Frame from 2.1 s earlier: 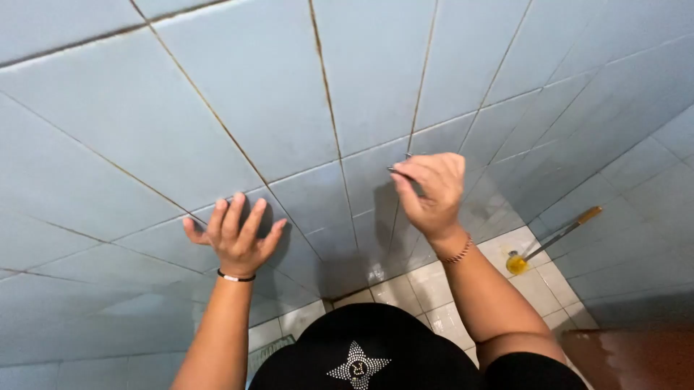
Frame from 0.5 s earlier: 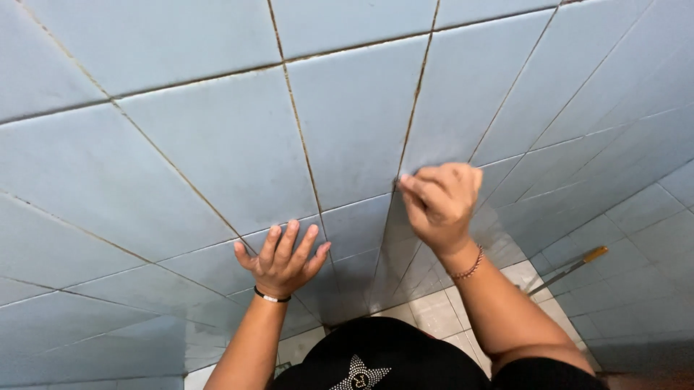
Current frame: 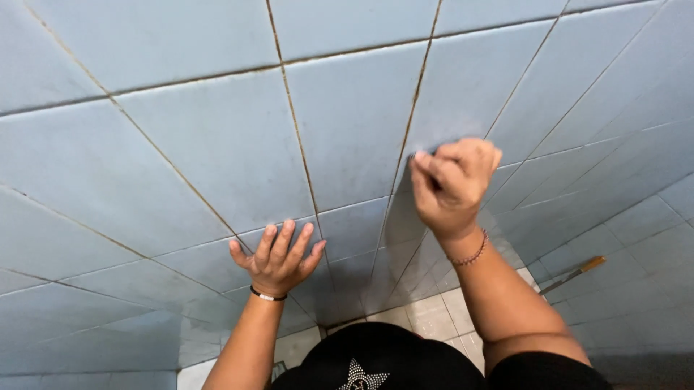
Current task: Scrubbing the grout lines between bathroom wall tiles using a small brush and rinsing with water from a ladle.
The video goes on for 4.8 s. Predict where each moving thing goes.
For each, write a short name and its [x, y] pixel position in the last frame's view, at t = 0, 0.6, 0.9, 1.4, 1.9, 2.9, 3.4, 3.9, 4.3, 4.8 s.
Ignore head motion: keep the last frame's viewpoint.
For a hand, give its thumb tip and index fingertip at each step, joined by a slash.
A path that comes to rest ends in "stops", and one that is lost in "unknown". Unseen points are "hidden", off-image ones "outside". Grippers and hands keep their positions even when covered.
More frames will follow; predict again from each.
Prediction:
dark steel wool scrubber: [423, 173] [505, 131] [511, 120] [433, 118] [485, 91] [550, 122] [515, 158] [490, 216] [468, 212] [476, 205]
right hand: [417, 153]/[419, 163] [495, 102]/[493, 109] [505, 90]/[499, 102] [458, 120]/[451, 135] [493, 64]/[484, 82] [566, 103]/[538, 113] [523, 137]/[505, 149] [486, 199]/[489, 204] [455, 193]/[458, 198] [460, 187]/[464, 192]

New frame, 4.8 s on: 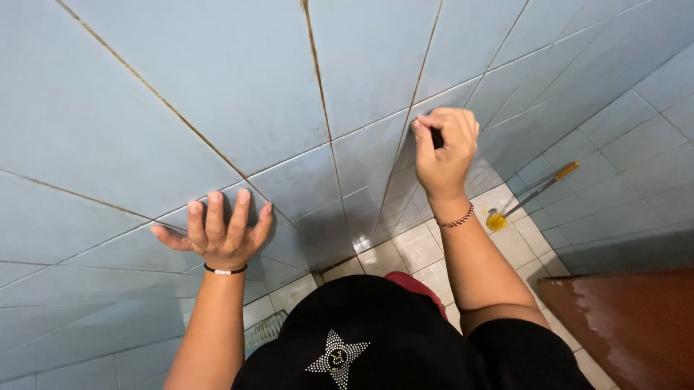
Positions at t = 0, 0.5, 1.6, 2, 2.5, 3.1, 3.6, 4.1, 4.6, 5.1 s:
dark steel wool scrubber: [435, 136] [430, 145] [430, 143] [434, 138] [427, 146] [426, 147] [428, 136] [425, 143] [437, 131] [474, 109]
right hand: [415, 118]/[421, 124] [411, 127]/[417, 134] [414, 123]/[418, 129] [415, 120]/[420, 125] [409, 128]/[413, 135] [410, 131]/[414, 136] [408, 113]/[413, 117] [409, 122]/[414, 129] [426, 106]/[425, 116] [464, 84]/[462, 95]

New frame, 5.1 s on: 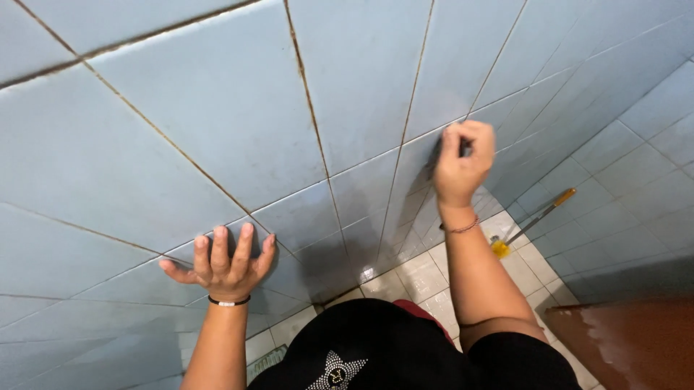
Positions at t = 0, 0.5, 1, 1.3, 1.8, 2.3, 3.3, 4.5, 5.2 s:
dark steel wool scrubber: [462, 146] [437, 162] [458, 155] [447, 163] [468, 153] [432, 174] [458, 156] [479, 188] hidden
left hand: [267, 238]/[252, 223] [266, 238]/[250, 222] [266, 237]/[250, 223] [266, 237]/[248, 222] [265, 237]/[247, 223] [267, 237]/[248, 222] [266, 238]/[248, 223] [271, 231]/[252, 214] outside
right hand: [452, 124]/[450, 134] [427, 136]/[425, 151] [451, 131]/[448, 145] [439, 138]/[437, 153] [460, 132]/[459, 143] [430, 148]/[425, 160] [457, 133]/[454, 141] [480, 153]/[487, 158] unknown

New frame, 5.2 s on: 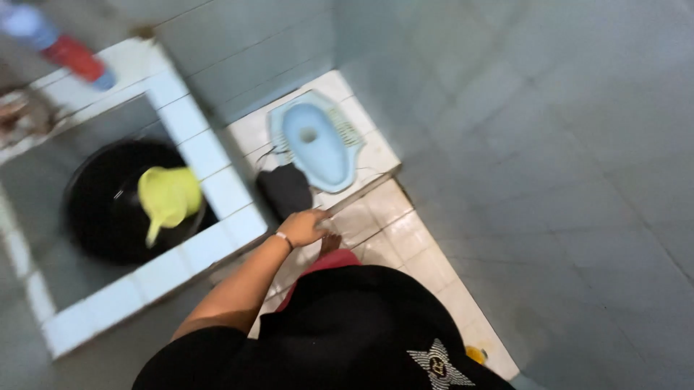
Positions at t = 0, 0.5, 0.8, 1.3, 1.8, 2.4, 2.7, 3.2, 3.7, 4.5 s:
dark steel wool scrubber: hidden hidden hidden hidden hidden hidden [402, 357] [430, 320] [453, 284] [485, 295]
lime green plastic water ladle: [169, 195] [161, 195] [170, 196] [164, 186] [149, 202] [152, 193] [123, 171] [297, 158] [478, 247] [512, 254]
left hand: [330, 230]/[331, 213] [136, 205]/[127, 199] [155, 227]/[129, 222] [167, 217]/[162, 225] [143, 231]/[140, 230] [147, 219]/[138, 230] [114, 208]/[107, 218] [261, 204]/[250, 197] [440, 265]/[434, 257] [480, 269]/[468, 253]

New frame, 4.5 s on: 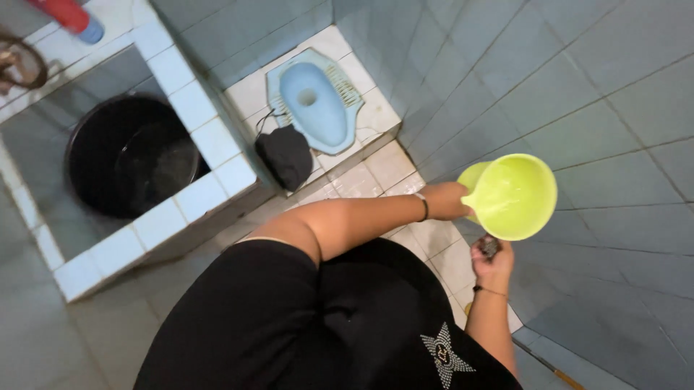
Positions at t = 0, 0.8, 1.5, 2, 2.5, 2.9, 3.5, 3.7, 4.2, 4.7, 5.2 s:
dark steel wool scrubber: [489, 248] outside [640, 25] [594, 49] [571, 65] hidden hidden hidden [590, 261] [518, 244] [564, 243]
lime green plastic water ladle: [511, 196] [482, 102] [472, 82] [452, 82] [438, 87] [442, 85] [452, 91] [471, 103] [520, 178] [554, 197] [536, 186]
left hand: [477, 214]/[467, 201] [432, 117]/[427, 119] [422, 94]/[420, 98] [407, 96]/[403, 98] [400, 99]/[398, 101] [401, 97]/[396, 99] [410, 98]/[400, 99] [423, 111]/[413, 110] [478, 182]/[474, 168] [503, 205]/[502, 191] [491, 205]/[484, 196]
right hand: [500, 233]/[497, 234] outside [565, 32]/outside [536, 53]/[568, 6] [528, 67]/[562, 26] outside outside outside [625, 275]/[630, 265] [536, 228]/[531, 226] [584, 224]/[589, 224]

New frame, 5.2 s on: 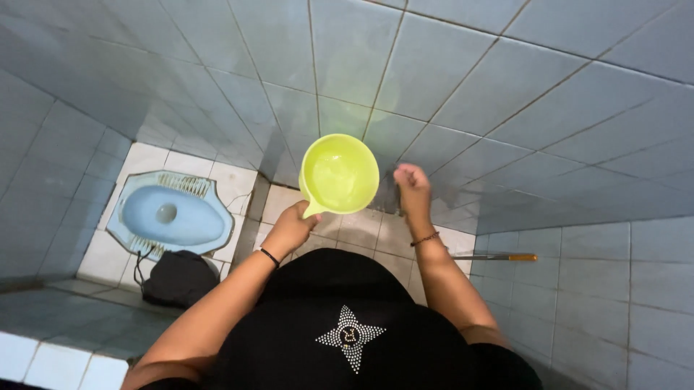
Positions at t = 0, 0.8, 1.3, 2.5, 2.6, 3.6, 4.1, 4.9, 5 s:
dark steel wool scrubber: [397, 193] [394, 147] [366, 129] [272, 105] [265, 97] [206, 56] [224, 15] [213, 28] [208, 46]
lime green plastic water ladle: [339, 174] [289, 177] [261, 159] [226, 156] [222, 158] [208, 152] [202, 157] [187, 152] [186, 145]
left hand: [320, 215]/[314, 210] [273, 216]/[271, 219] [235, 197]/[233, 200] [199, 193]/[198, 195] [196, 193]/[195, 195] [183, 192]/[186, 191] [176, 193]/[178, 187] [163, 188]/[161, 191] [161, 187]/[156, 191]
right hand: [396, 171]/[400, 167] [394, 136]/[399, 145] [362, 123]/[363, 130] [278, 94]/[282, 112] [269, 88]/[275, 106] [213, 39]/[221, 55] [227, 11]/[233, 25] [230, 24]/[221, 29] [217, 36]/[217, 50]

